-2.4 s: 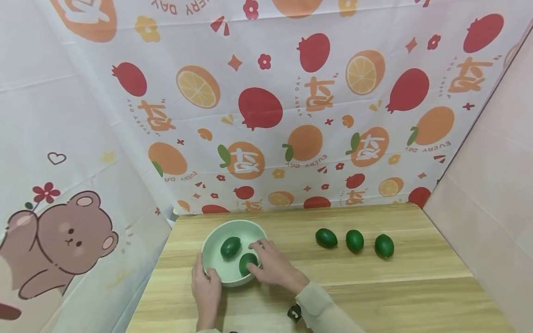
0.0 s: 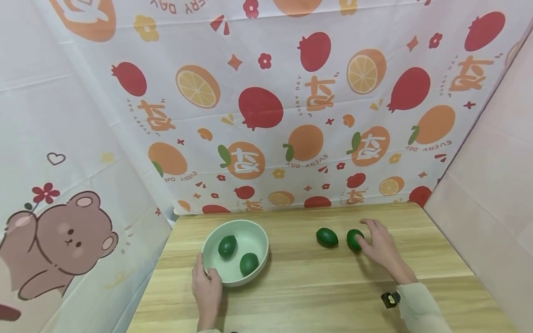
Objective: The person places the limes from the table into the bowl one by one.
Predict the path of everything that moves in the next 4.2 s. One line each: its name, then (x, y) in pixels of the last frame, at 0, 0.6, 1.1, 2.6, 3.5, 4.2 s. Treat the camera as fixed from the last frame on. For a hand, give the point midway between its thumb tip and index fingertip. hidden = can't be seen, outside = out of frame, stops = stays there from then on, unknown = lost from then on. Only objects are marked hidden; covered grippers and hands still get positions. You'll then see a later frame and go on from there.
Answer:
green lime: (385, 245) (385, 245) (384, 244) (385, 246) (382, 243) (371, 228)
right hand: (346, 229) (357, 234) (361, 239) (367, 244) (364, 243) (353, 226)

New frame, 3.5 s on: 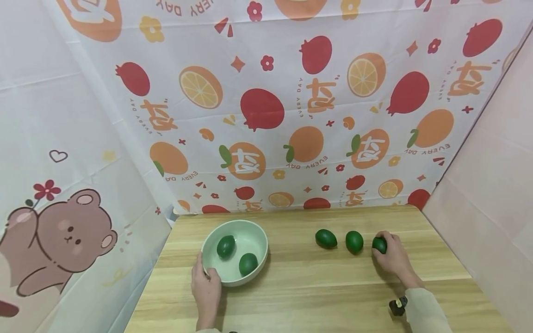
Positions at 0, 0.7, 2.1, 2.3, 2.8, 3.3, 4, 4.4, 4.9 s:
green lime: (381, 245) (370, 230) (315, 224) (308, 225) (289, 227) (276, 231) (260, 242) (249, 249) (241, 257)
right hand: (363, 245) (352, 228) (294, 223) (287, 226) (269, 228) (255, 233) (238, 244) (227, 251) (219, 258)

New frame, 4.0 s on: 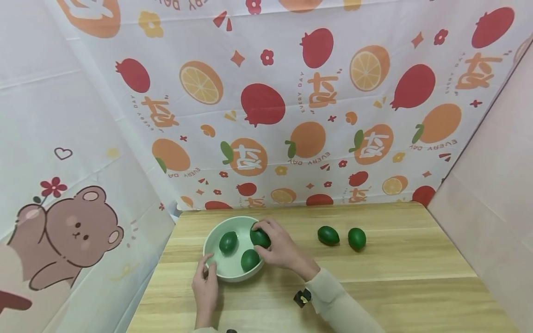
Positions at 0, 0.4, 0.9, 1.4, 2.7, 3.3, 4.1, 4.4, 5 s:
green lime: (261, 238) (250, 245) (242, 253) (237, 258) (230, 262) (233, 261) (229, 266) stops
right hand: (239, 239) (229, 247) (221, 254) (214, 260) (208, 263) (210, 263) (212, 263) (212, 261) (222, 240)

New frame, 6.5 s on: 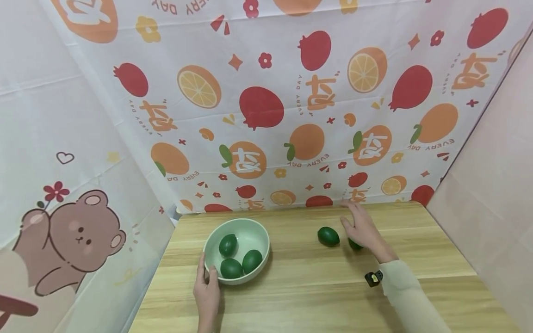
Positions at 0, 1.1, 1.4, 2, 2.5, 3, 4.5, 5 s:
green lime: (356, 241) (356, 239) (357, 240) (356, 237) (355, 237) (355, 235) (329, 208) (312, 209)
right hand: (328, 212) (340, 227) (339, 230) (338, 234) (338, 234) (338, 231) (309, 206) (293, 206)

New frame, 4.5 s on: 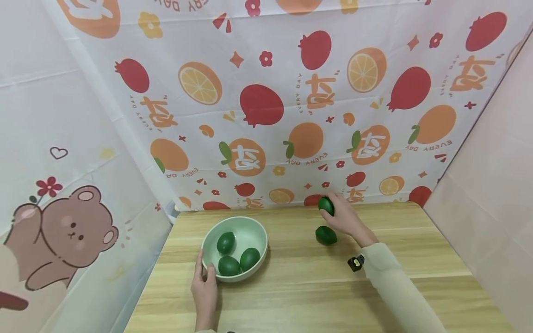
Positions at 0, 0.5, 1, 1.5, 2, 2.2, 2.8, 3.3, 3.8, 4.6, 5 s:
green lime: (326, 206) (310, 207) (294, 210) (281, 215) (269, 223) (263, 225) (246, 232) (235, 239) (232, 242) (234, 249) (234, 248)
right hand: (307, 204) (291, 204) (274, 207) (262, 213) (249, 222) (244, 224) (225, 231) (214, 236) (212, 239) (211, 248) (212, 247)

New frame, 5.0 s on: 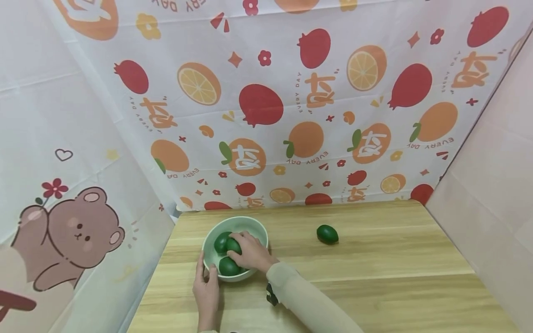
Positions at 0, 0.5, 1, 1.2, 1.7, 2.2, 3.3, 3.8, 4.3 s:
right hand: (213, 245) (213, 245) (214, 245) (215, 246) (213, 249) (214, 245) (261, 202) (293, 201) (306, 216)

